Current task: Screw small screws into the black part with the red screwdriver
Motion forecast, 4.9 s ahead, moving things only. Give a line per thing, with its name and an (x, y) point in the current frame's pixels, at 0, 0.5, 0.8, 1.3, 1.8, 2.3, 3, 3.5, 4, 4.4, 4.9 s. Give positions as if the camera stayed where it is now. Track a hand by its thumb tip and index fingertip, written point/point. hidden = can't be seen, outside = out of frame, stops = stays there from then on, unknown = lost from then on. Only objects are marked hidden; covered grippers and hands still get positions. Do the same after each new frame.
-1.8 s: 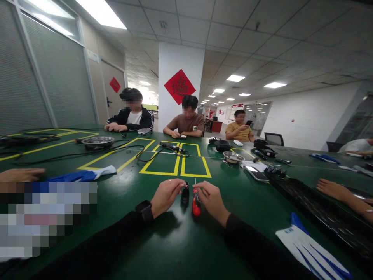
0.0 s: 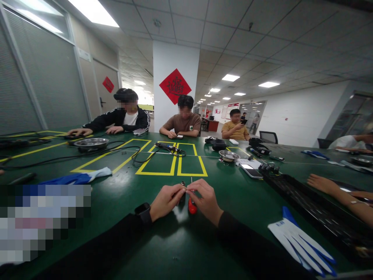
red and black screwdriver: (192, 202) (192, 202) (192, 202) (192, 202) (192, 202) (192, 202) (191, 202) (214, 179) (208, 184) (209, 184) (206, 177)
left hand: (184, 191)/(186, 196) (185, 197)/(184, 183) (185, 198)/(182, 194) (186, 198)/(181, 194) (186, 198)/(182, 194) (186, 199)/(183, 195) (185, 194)/(186, 192) (185, 199)/(188, 187) (185, 197)/(188, 189) stops
right hand: (189, 193)/(187, 192) (188, 194)/(188, 194) (186, 194)/(186, 195) (186, 195)/(186, 197) (185, 197)/(186, 196) (186, 196)/(187, 196) (196, 197)/(189, 196) (205, 181)/(203, 177) (198, 189)/(196, 186) (195, 188)/(196, 184) (195, 181)/(198, 179)

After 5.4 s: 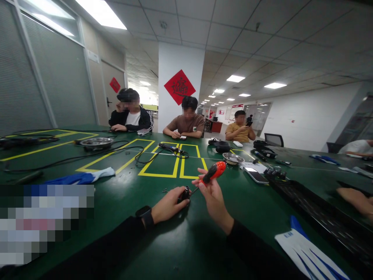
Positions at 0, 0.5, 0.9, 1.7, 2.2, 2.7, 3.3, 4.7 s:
red and black screwdriver: (209, 176) (203, 176) (213, 184) (208, 177) (216, 183) (214, 180) (208, 178) (208, 183)
right hand: (202, 184)/(201, 174) (198, 185)/(196, 176) (202, 188)/(201, 184) (202, 184)/(201, 177) (205, 183)/(205, 174) (205, 183)/(206, 177) (203, 185)/(204, 175) (202, 187)/(201, 178)

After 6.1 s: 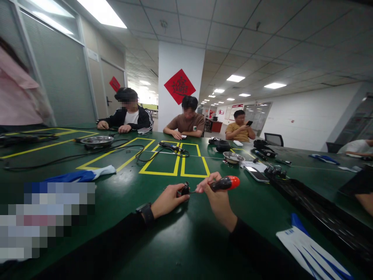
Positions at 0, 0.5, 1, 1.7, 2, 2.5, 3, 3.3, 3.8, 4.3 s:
red and black screwdriver: (216, 185) (217, 185) (214, 179) (218, 180) (214, 181) (205, 184) (196, 184) (196, 185) (198, 185) (199, 185)
left hand: (190, 197)/(190, 193) (190, 197)/(190, 193) (189, 196)/(189, 194) (183, 193)/(187, 182) (171, 179)/(170, 180) (170, 184)/(170, 184) stops
right hand: (204, 183)/(209, 182) (204, 183)/(209, 181) (207, 181)/(204, 177) (217, 176)/(215, 178) (212, 179)/(212, 178) (207, 182)/(207, 183) (204, 182)/(200, 182) (204, 182)/(200, 182) (206, 181)/(202, 182) (209, 181)/(204, 183)

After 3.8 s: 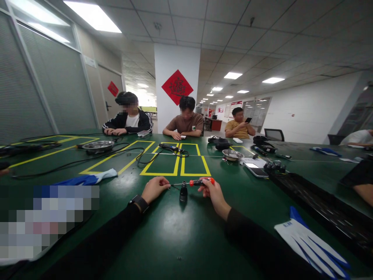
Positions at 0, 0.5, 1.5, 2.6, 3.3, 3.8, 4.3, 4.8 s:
red and black screwdriver: (196, 183) (197, 182) (202, 179) (191, 191) stops
small screw: (172, 186) (172, 187) (176, 180) hidden hidden hidden (188, 190) (187, 190)
left hand: (170, 185)/(168, 185) (170, 185)/(168, 185) (175, 182)/(175, 181) (169, 175)/(170, 182) (170, 175)/(171, 181) (170, 174)/(172, 179) (184, 193)/(185, 197) (184, 193)/(184, 198)
right hand: (204, 179)/(201, 180) (207, 179)/(202, 180) (214, 176)/(211, 181) (193, 195)/(197, 190) (200, 182)/(209, 167) (204, 178)/(213, 166) (192, 190)/(191, 189) (190, 193)/(189, 193)

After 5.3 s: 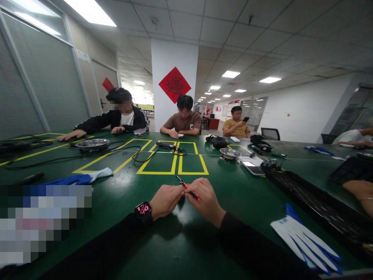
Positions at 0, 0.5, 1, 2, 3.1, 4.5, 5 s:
red and black screwdriver: (191, 191) (191, 191) (191, 191) (191, 191) (191, 191) (192, 199) (212, 172)
left hand: (183, 194)/(183, 198) (187, 195)/(183, 176) (186, 199)/(186, 181) (187, 199)/(185, 192) (187, 199)/(185, 191) (183, 197)/(189, 184) (184, 197)/(189, 184)
right hand: (188, 194)/(186, 194) (202, 180)/(200, 180) (191, 193)/(189, 193) (188, 194)/(188, 196) (189, 193)/(187, 194) (193, 193)/(191, 194) (208, 177)/(206, 172)

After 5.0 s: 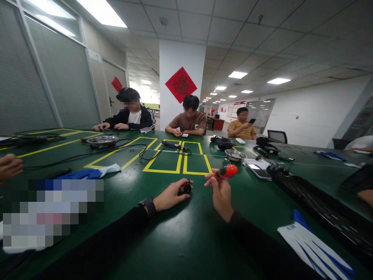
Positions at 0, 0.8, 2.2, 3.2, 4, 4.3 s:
red and black screwdriver: (222, 173) (212, 183) (215, 181) (211, 177) (214, 174) (215, 175)
left hand: (189, 196)/(194, 184) (191, 194)/(193, 186) (191, 193)/(192, 188) stops
right hand: (214, 178)/(213, 172) (203, 190)/(198, 186) (203, 185)/(203, 180) (204, 182)/(204, 172) (206, 179)/(208, 172) (206, 178)/(208, 172)

